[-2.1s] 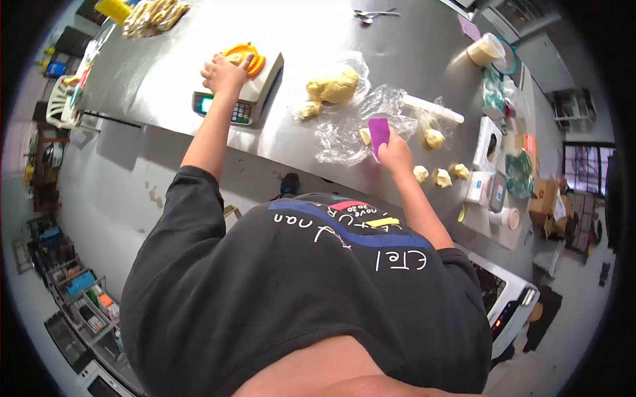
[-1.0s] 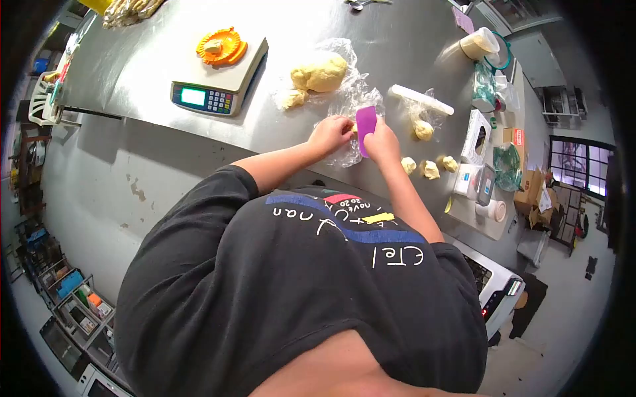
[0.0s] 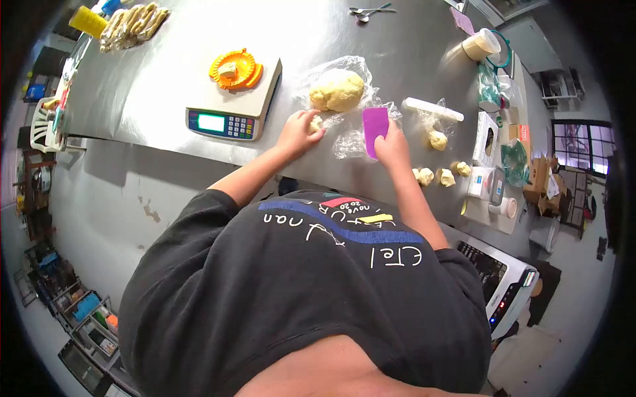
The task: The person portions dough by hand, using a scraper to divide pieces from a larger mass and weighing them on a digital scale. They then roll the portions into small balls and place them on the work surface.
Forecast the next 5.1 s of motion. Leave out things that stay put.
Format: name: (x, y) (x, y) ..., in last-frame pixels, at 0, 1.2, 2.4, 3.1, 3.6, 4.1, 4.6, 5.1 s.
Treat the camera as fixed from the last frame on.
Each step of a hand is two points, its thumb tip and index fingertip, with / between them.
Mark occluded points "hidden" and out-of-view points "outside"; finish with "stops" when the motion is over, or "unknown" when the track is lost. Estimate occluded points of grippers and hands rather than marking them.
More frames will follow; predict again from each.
purple dough scraper: (375, 129) (312, 98) (324, 84) (304, 87) (313, 85) (303, 97) (305, 120) (313, 121)
rough dough lump: (315, 123) (283, 86) (258, 65) (285, 72) (259, 54) (267, 83) (276, 115) (278, 103)
left hand: (321, 132)/(314, 113) (286, 87)/(296, 78) (264, 69)/(264, 53) (295, 83)/(297, 68) (268, 59)/(270, 51) (264, 81)/(282, 64) (286, 121)/(295, 115) (241, 63)/(242, 57)
right hand: (382, 137)/(383, 117) (319, 112)/(323, 89) (327, 101)/(326, 77) (310, 107)/(306, 70) (318, 99)/(316, 85) (311, 108)/(308, 88) (313, 130)/(306, 114) (322, 132)/(316, 112)

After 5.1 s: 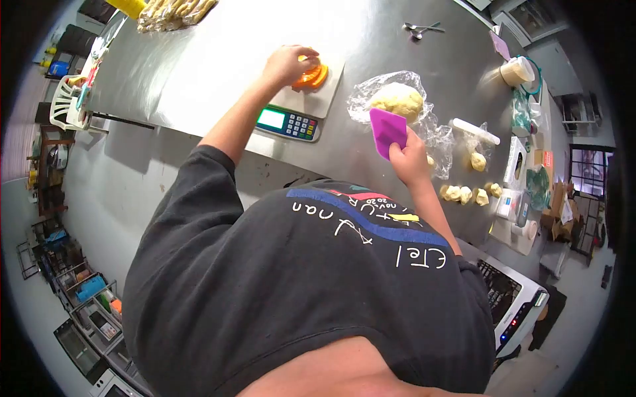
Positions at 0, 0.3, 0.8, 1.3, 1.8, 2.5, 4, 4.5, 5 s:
purple dough scraper: (389, 132) (390, 133) (391, 109) (394, 109) (400, 112) (366, 134) (400, 116) (378, 116) (379, 120)
rough dough lump: (363, 110) (367, 102) (374, 89) (376, 95) hidden hidden hidden hidden hidden
left hand: (314, 61)/(314, 56) (307, 61)/(305, 56) (376, 90)/(378, 86) (379, 98)/(379, 94) (306, 60)/(310, 51) (352, 130)/(362, 121) (353, 103)/(355, 99) (350, 104)/(354, 97) (326, 69)/(316, 63)
right hand: (396, 144)/(392, 124) (398, 146)/(395, 124) (396, 125)/(399, 104) (395, 126)/(396, 106) (404, 127)/(402, 112) (378, 143)/(369, 125) (408, 127)/(404, 109) (389, 122)/(383, 104) (388, 122)/(395, 100)

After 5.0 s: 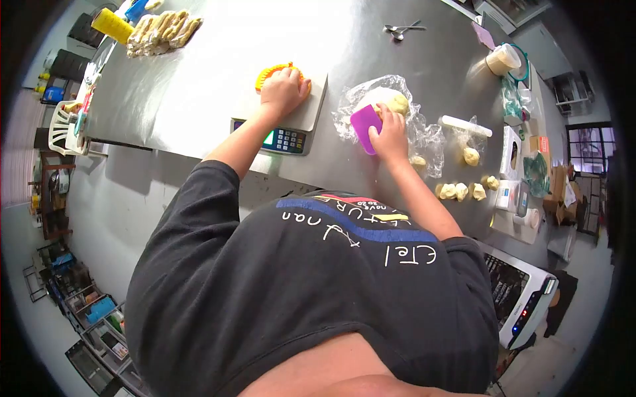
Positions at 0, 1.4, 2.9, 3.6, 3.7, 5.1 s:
clear plastic sheet: (424, 145) (424, 145) (424, 152) (397, 25) (345, 31) (175, 99)
small cut dough piece: (418, 161) (418, 161) (408, 136) hidden hidden hidden
left hand: (308, 82)/(298, 77) (456, 182)/(453, 178) (414, 147)/(408, 134) (307, 87)/(294, 43) (271, 62)/(289, 46) (191, 67)/(186, 64)
right hand: (373, 128)/(379, 106) (476, 198)/(476, 199) (441, 174)/(439, 173) (397, 91)/(396, 85) (317, 89)/(307, 85) (408, 147)/(404, 134)

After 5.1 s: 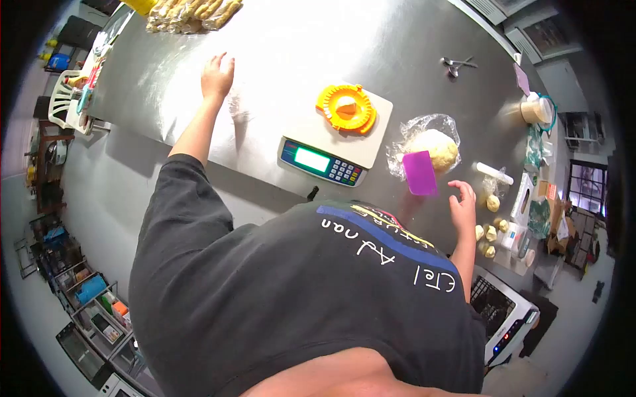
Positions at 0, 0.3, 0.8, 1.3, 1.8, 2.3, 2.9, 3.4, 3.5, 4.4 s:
purple dough scraper: (419, 173) (419, 173) (419, 173) (419, 173) (419, 173) (420, 172) (435, 198) (455, 219) (458, 224) (429, 230)
clear plastic sheet: (211, 97) (230, 97) (228, 106) stops
white rolling pin: (493, 173) (493, 173) (493, 173) (494, 174) (507, 154) (227, 92) (248, 119) stops
small cut dough piece: hidden hidden hidden hidden hidden (434, 158) (441, 195) (455, 207) (456, 209) hidden
left hand: (235, 62)/(226, 55) (267, 89)/(252, 70) (233, 60)/(229, 59) (311, 152)/(308, 143) (395, 192)/(394, 182) (241, 100)/(239, 97) (388, 160)/(399, 153) (401, 164)/(401, 159) (410, 171)/(410, 166) (434, 192)/(428, 207)
right hand: (453, 201)/(452, 188) (454, 200)/(452, 186) (443, 200)/(453, 182) (491, 171)/(492, 160) (495, 169)/(494, 164) (432, 180)/(449, 160) (448, 214)/(446, 208) (463, 232)/(463, 233) (468, 235)/(469, 237) (460, 228)/(458, 230)

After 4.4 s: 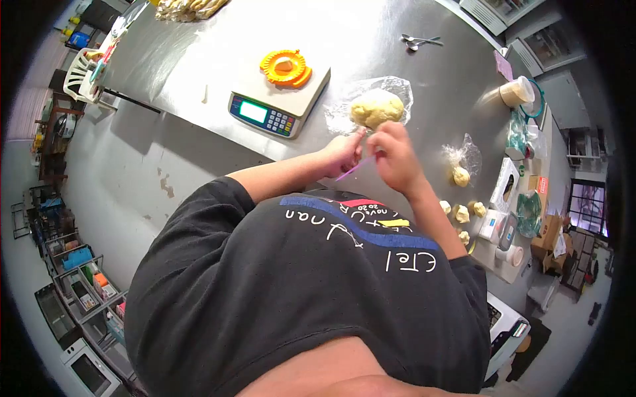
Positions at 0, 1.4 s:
purple dough scraper: (353, 169) (464, 160)
left hand: (364, 135)/(357, 150) (350, 145)/(352, 135)
right hand: (379, 156)/(372, 152) (461, 170)/(467, 160)

